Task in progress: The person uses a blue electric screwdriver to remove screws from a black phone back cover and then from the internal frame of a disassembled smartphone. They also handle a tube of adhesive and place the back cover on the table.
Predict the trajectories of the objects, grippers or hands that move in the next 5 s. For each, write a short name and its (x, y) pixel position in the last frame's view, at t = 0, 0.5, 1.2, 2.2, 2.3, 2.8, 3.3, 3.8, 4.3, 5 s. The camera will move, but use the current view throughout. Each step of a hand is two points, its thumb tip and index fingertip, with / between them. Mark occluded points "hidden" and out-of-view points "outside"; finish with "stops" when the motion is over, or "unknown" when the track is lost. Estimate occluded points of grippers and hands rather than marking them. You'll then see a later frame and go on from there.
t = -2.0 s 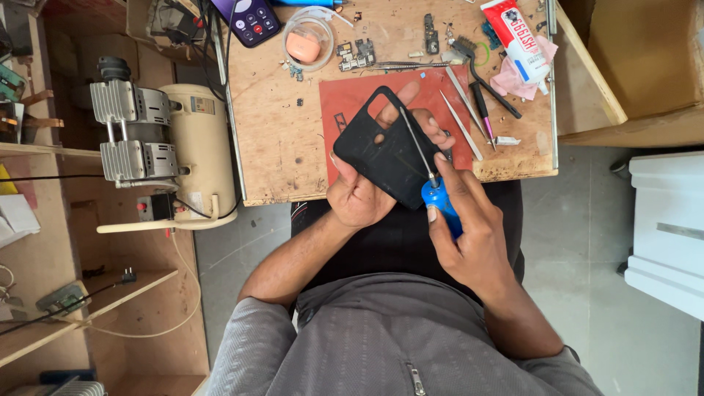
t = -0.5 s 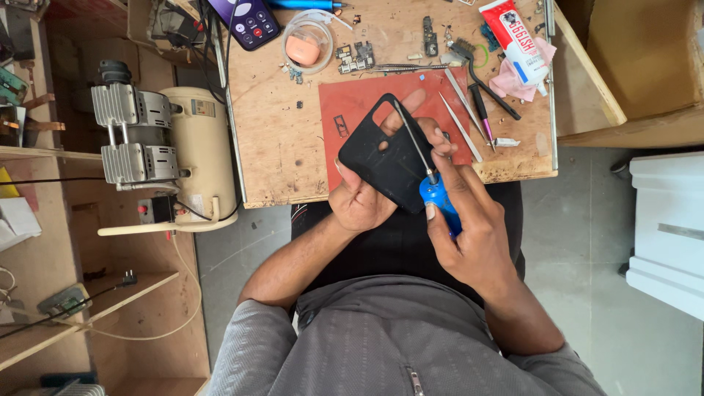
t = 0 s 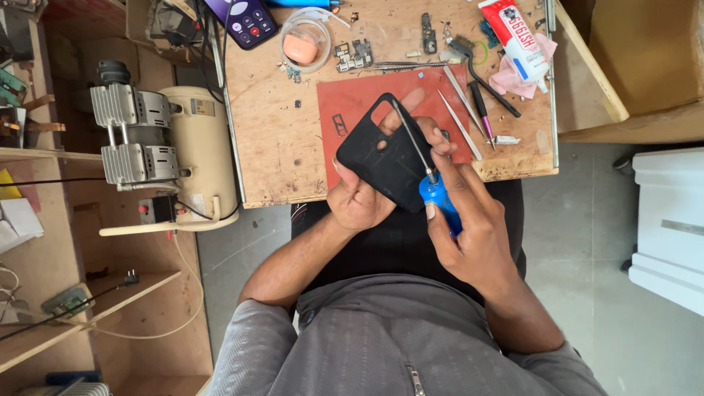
black phone back cover: (389, 156) (379, 149) (375, 144) (361, 151) (359, 153) (356, 155) (355, 156) (362, 144) (345, 138) (321, 130)
blue electric screwdriver: (439, 202) (445, 209) (450, 213) (446, 212) (441, 215) (440, 217) (441, 221) (444, 221) (407, 234) (407, 236)
left hand: (334, 167)/(415, 102) (313, 153)/(395, 89) (301, 149)/(378, 78) (292, 129)/(377, 82) (292, 128)/(377, 86) (293, 133)/(379, 89) (294, 134)/(377, 89) (290, 135)/(385, 81) (265, 129)/(355, 71) (236, 138)/(311, 62)
right hand: (433, 204)/(440, 146) (441, 213)/(445, 160) (445, 217)/(449, 163) (440, 216)/(442, 166) (437, 218)/(437, 168) (434, 221)/(433, 171) (436, 225)/(433, 173) (430, 226)/(443, 181) (396, 236)/(398, 193) (396, 239)/(394, 199)

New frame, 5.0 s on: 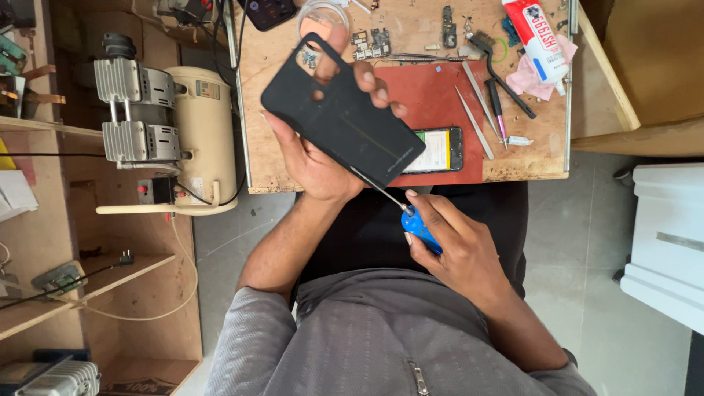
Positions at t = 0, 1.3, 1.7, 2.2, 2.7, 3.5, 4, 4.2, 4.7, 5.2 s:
black phone back cover: (343, 114) (304, 120) (305, 121) (288, 119) (290, 122) (294, 123) (287, 106) stops
left hand: (256, 118)/(337, 43) (216, 154)/(265, 54) (216, 155)/(265, 54) (200, 154)/(242, 56) (200, 159)/(241, 59) (204, 158)/(246, 59) (194, 108)/(261, 28) (195, 109)/(262, 30) (199, 107)/(267, 28) (200, 105)/(272, 29)
right hand: (409, 232)/(410, 191) (408, 231)/(409, 191) (407, 233)/(408, 192) (410, 233)/(411, 192) (408, 233)/(408, 194) (404, 236)/(402, 194) (411, 230)/(408, 193) (408, 232)/(404, 195) (415, 228)/(414, 190) (420, 223)/(420, 187)

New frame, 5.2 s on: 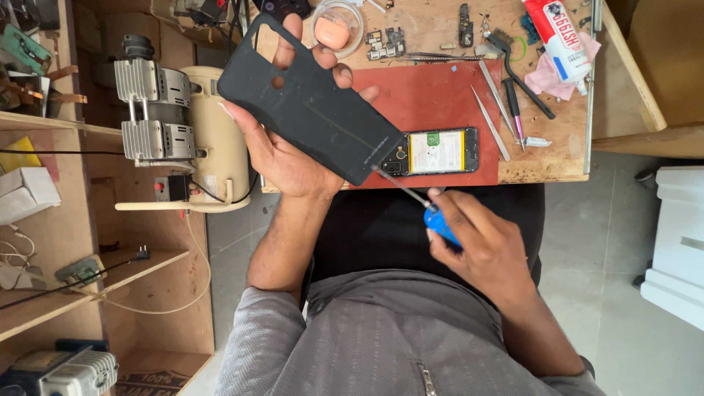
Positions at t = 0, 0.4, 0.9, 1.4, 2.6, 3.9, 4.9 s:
black phone back cover: (307, 106) (307, 107) (302, 107) (299, 108) (298, 112) (300, 123) (312, 144)
blue electric screwdriver: (443, 228) (440, 229) (439, 229) (439, 227) (439, 225) (417, 237) (382, 249)
left hand: (220, 107)/(291, 32) (218, 111)/(288, 35) (213, 116)/(280, 34) (212, 118)/(277, 37) (211, 124)/(270, 44) (211, 158)/(260, 60) (244, 202)/(295, 97)
right hand: (433, 227)/(435, 191) (432, 229)/(433, 193) (430, 228)/(432, 191) (429, 229)/(431, 190) (428, 227)/(429, 190) (410, 236)/(407, 197) (374, 253)/(366, 208)

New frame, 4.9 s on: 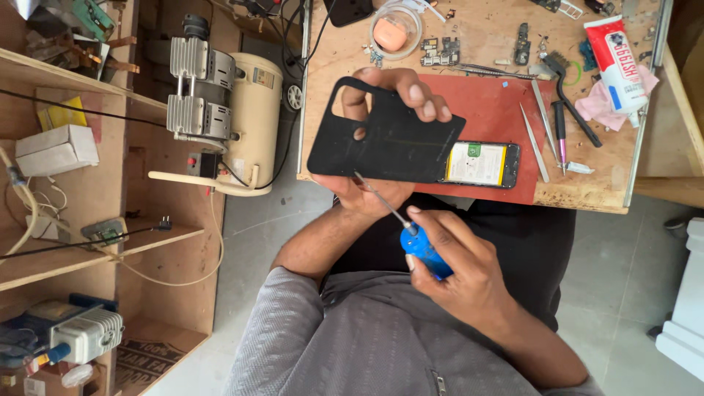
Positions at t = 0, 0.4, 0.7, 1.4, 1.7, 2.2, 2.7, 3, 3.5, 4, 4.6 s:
black phone back cover: (384, 136) (392, 141) (406, 144) (422, 142) (435, 149) (444, 152) (442, 165) (481, 193) (413, 172) (440, 157) (395, 145)
blue electric screwdriver: (425, 251) (426, 250) (428, 247) (507, 224) (509, 226) (515, 224) (600, 223) (658, 186) (626, 150) (623, 157) (623, 157)
red and white adhesive tube: (616, 66) (616, 66) (616, 66) (616, 66) (616, 66) (616, 66) (616, 66) (616, 66) (616, 66) (666, 70) (419, 118)
small white tube cap: (634, 120) (634, 120) (634, 120) (634, 120) (634, 120) (634, 120) (634, 120) (634, 120) hidden hidden (465, 128)
left hand: (309, 183)/(376, 89) (317, 185)/(388, 88) (326, 180)/(410, 90) (337, 156)/(419, 85) (358, 175)/(432, 89) (370, 180)/(459, 88) (361, 150)/(480, 113) (481, 193)/(522, 152) (397, 134)/(423, 150) (436, 120)/(463, 118) (373, 117)/(397, 117)
right hand: (413, 255)/(415, 209) (413, 251)/(417, 206) (413, 250)/(418, 205) (481, 223)/(500, 184) (481, 225)/(501, 181) (484, 222)/(506, 174) (577, 210)/(619, 166) (634, 168)/(686, 138) (601, 139)/(633, 112) (667, 83)/(689, 63) (467, 125)/(470, 144)

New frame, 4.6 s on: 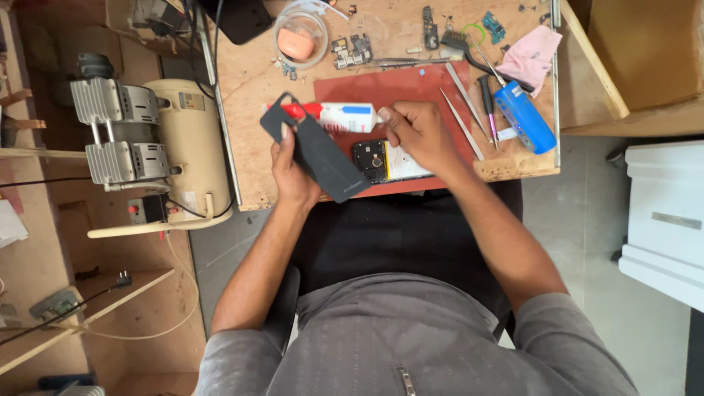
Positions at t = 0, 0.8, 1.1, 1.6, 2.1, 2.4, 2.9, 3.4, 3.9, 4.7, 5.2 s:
black phone back cover: (316, 151) (316, 154) (300, 153) (340, 153) (318, 103) (300, 122) (276, 148) (269, 144) (266, 147) (278, 144) (278, 144)
red and white adhesive tube: (333, 117) (331, 119) (312, 116) (365, 121) (570, 100) (532, 80) (374, 98) (292, 125) (274, 128) (273, 125) (308, 118)
small white tube cap: (382, 117) (422, 136) (414, 107) (416, 108) (417, 108) (417, 108) (417, 108) (417, 108) (417, 108) (406, 109) (383, 113)
left hand: (283, 128)/(310, 121) (276, 136)/(301, 123) (263, 135)/(288, 119) (308, 130)/(332, 122) (305, 104)/(291, 66) (301, 112)/(296, 88) (279, 138)/(239, 103) (275, 135)/(232, 97) (259, 142)/(237, 108) (299, 161)/(301, 130) (348, 128)/(347, 93)
right hand: (381, 115)/(390, 132) (396, 121)/(392, 110) (415, 113)/(413, 100) (376, 134)/(370, 104) (538, 101)/(549, 66) (510, 100)/(515, 70) (372, 128)/(372, 94) (297, 135)/(304, 71) (267, 135)/(279, 86) (406, 107)/(406, 101) (382, 115)/(379, 104)

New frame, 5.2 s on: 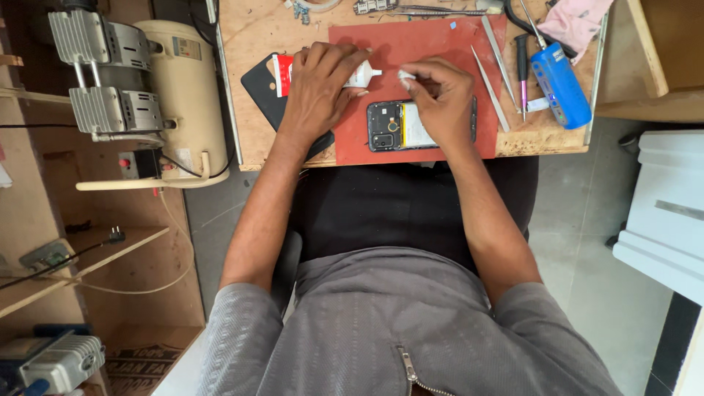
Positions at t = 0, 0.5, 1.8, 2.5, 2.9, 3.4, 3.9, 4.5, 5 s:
red and white adhesive tube: (323, 75) (325, 75) (326, 75) (326, 75) (327, 76) (326, 77) (326, 79) (335, 75) (372, 22)
small white tube cap: (406, 76) (399, 78) (396, 80) (401, 77) (399, 79) (396, 83) (381, 83) (390, 79) (431, 42)
left hand: (365, 91)/(367, 49) (367, 92)/(368, 52) (369, 91)/(367, 51) (366, 94)/(369, 54) (366, 93)/(369, 55) (369, 93)/(368, 55) (370, 96)/(368, 57) (381, 99)/(385, 54) (411, 57)/(432, 10)
right hand: (404, 78)/(403, 65) (398, 80)/(397, 68) (396, 81)/(395, 69) (400, 78)/(399, 70) (399, 79)/(399, 73) (397, 82)/(396, 76) (387, 78)/(386, 73) (395, 73)/(402, 80) (542, 73)/(570, 44)

